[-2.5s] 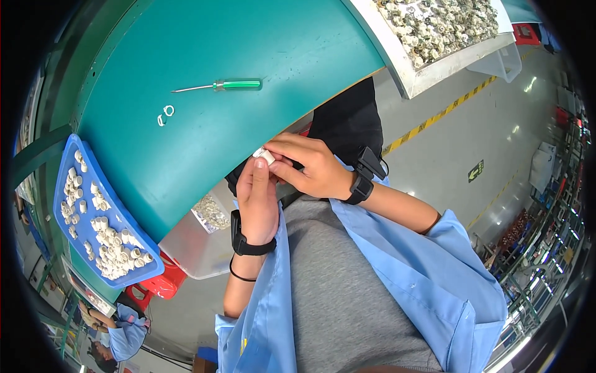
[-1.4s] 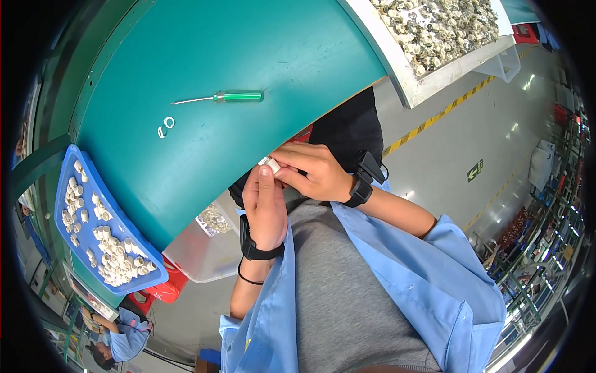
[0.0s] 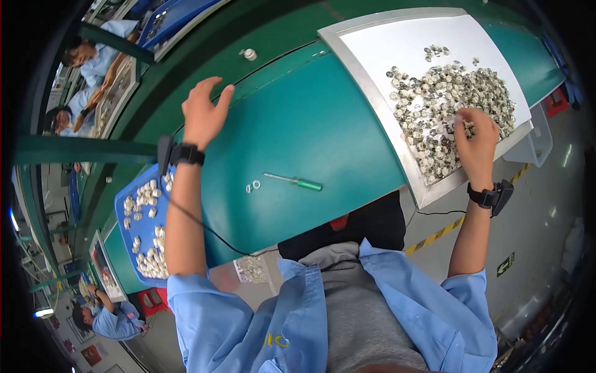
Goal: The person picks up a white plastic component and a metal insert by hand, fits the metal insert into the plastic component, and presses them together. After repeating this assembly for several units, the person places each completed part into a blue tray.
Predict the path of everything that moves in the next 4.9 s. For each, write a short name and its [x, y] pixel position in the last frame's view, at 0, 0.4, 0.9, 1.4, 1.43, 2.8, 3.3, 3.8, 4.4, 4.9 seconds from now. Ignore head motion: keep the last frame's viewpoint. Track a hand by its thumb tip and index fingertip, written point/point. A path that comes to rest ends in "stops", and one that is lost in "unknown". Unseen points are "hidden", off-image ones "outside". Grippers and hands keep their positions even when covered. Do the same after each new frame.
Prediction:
small metal insert: [459, 118] [309, 266] [254, 325] [257, 306] [260, 300] [312, 258] [285, 243] [298, 244] [309, 244] [300, 266]
white plastic socket housing: hidden hidden hidden hidden hidden hidden hidden hidden [200, 256] [288, 261]
left hand: [226, 88]/[215, 81] [301, 280]/[305, 258] [253, 329]/[250, 316] [260, 310]/[249, 301] [260, 305]/[247, 298] [239, 256]/[237, 250] [186, 198]/[179, 201] [180, 181]/[177, 175] [208, 263]/[198, 249] [289, 268]/[285, 252]
right hand: [458, 122]/[460, 113] [318, 265]/[313, 260] [260, 324]/[249, 326] [262, 308]/[255, 302] [264, 303]/[257, 297] [314, 264]/[308, 256] [289, 245]/[282, 241] [302, 246]/[296, 240] [311, 247]/[305, 242] [302, 270]/[297, 258]

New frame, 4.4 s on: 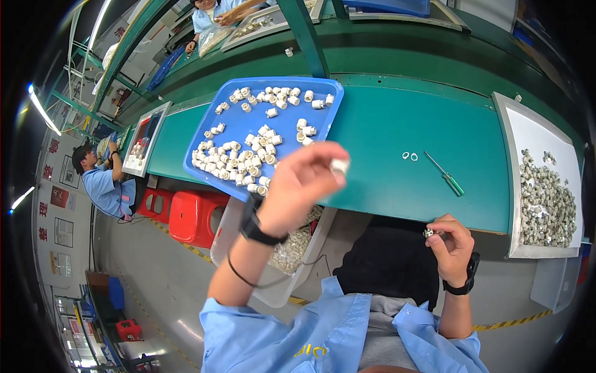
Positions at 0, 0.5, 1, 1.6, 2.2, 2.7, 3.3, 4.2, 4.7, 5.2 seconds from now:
small metal insert: [428, 233] [434, 239] [424, 244] [433, 240] [433, 244] [427, 238] [418, 234] [406, 229] stops
white plastic socket housing: [340, 165] [423, 228] [415, 227] [433, 231] [445, 232] [431, 234] [439, 243] [420, 228] stops
left hand: [341, 179]/[345, 157] [414, 239]/[423, 220] [410, 241]/[417, 219] [410, 252]/[416, 227] [420, 256]/[425, 233] [423, 248]/[425, 238] [421, 243]/[426, 253] [409, 231]/[412, 240] stops
right hand: [427, 238]/[428, 229] [435, 243]/[436, 230] [427, 247]/[430, 234] [431, 246]/[440, 230] [435, 252]/[444, 233] [426, 245]/[437, 229] [421, 252]/[432, 248] [403, 242]/[409, 227] stops

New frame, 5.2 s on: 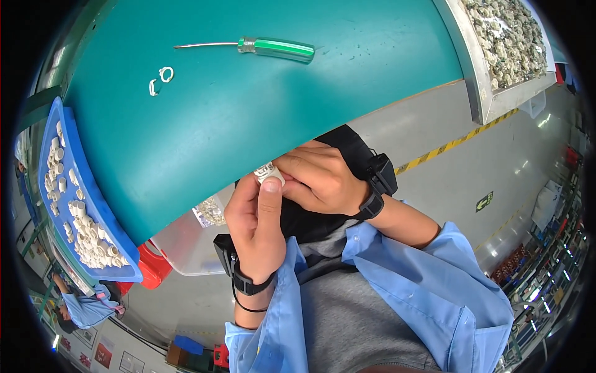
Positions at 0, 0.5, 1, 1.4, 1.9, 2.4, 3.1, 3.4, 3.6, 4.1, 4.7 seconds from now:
small metal insert: [264, 171] [264, 163] [261, 159] [261, 162] [255, 163] hidden hidden hidden hidden hidden hidden
white plastic socket housing: [272, 177] [269, 164] [263, 158] [263, 165] [257, 166] [84, 33] hidden hidden hidden hidden hidden
left hand: [268, 180]/[284, 174] [266, 172]/[284, 168] [273, 164]/[279, 165] [276, 168]/[277, 170] [271, 168]/[274, 172] [73, 43]/[75, 33] unknown
right hand: [272, 186]/[270, 159] [275, 180]/[269, 158] [274, 172]/[261, 159] [274, 175]/[263, 164] [268, 175]/[261, 161] [526, 91]/[520, 72] [485, 17]/[487, 12] [483, 16]/[484, 14] [479, 11]/[480, 7] [503, 20]/[498, 4] [494, 12]/[491, 3]

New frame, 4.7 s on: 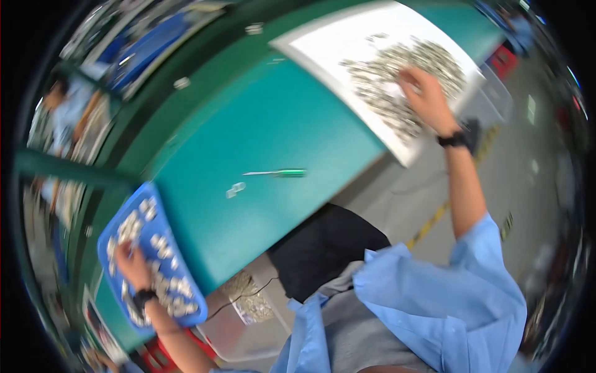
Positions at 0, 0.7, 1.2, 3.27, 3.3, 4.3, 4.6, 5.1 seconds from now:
white plastic socket housing: hidden [180, 259] hidden [310, 272] [311, 272] [299, 260] [300, 269] [304, 267]
small metal insert: hidden [402, 83] hidden [326, 277] [326, 276] [321, 245] [307, 260] [309, 261]
left hand: [135, 248]/[129, 241] [180, 259]/[177, 246] [298, 251]/[302, 243] [312, 279]/[325, 270] [312, 280]/[326, 271] [308, 264]/[294, 247] [309, 268]/[272, 266] [307, 265]/[281, 254]

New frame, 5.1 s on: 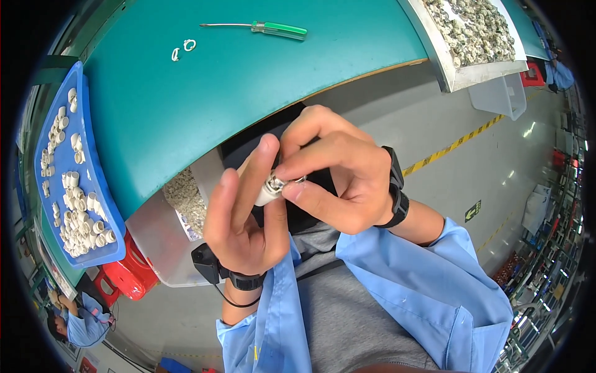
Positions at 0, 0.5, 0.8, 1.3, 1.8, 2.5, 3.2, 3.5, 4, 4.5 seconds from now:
white plastic socket housing: [267, 192] [270, 176] [281, 195] [288, 207] [285, 192] [264, 156] [263, 158] [259, 141] [171, 39] outside
small metal insert: [277, 182] [274, 159] [283, 179] [290, 196] [285, 178] [261, 139] [259, 141] [256, 129] hidden hidden
left hand: [270, 187]/[225, 161] [288, 177]/[240, 175] [295, 208]/[296, 177] [299, 214]/[315, 193] [274, 184]/[316, 171] [254, 149]/[287, 149] [252, 142]/[282, 135] [256, 138]/[280, 135] [181, 10]/outside outside
right hand: [293, 189]/[287, 170] [278, 191]/[281, 148] [280, 189]/[297, 163] [290, 205]/[299, 193] [297, 177]/[292, 174] [279, 157]/[284, 136] [273, 159]/[267, 128] [271, 153]/[268, 124] [451, 45]/[455, 23] [461, 29]/[461, 23]

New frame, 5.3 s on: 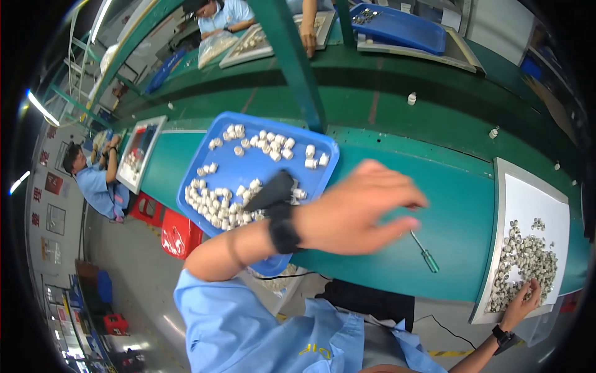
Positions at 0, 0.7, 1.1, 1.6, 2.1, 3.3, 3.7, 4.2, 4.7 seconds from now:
white plastic socket housing: hidden hidden hidden [317, 227] [410, 311] [390, 323] [392, 319] [388, 323] [388, 324]
small metal insert: hidden hidden [471, 276] [439, 290] [425, 317] [401, 332] [408, 324] [396, 324] [395, 327]
left hand: [406, 224]/[418, 204] [281, 153]/[267, 151] [280, 151]/[276, 145] [324, 229]/[323, 231] [416, 314]/[423, 307] [396, 330]/[394, 331] [392, 319]/[400, 307] [384, 326]/[389, 312] [387, 326]/[392, 316]
right hand: [530, 284]/[534, 278] [503, 279]/[511, 271] [470, 281]/[480, 266] [433, 290]/[437, 282] [420, 319]/[430, 314] [395, 336]/[401, 330] [406, 328]/[410, 322] [396, 328]/[400, 320] [396, 331]/[399, 325]

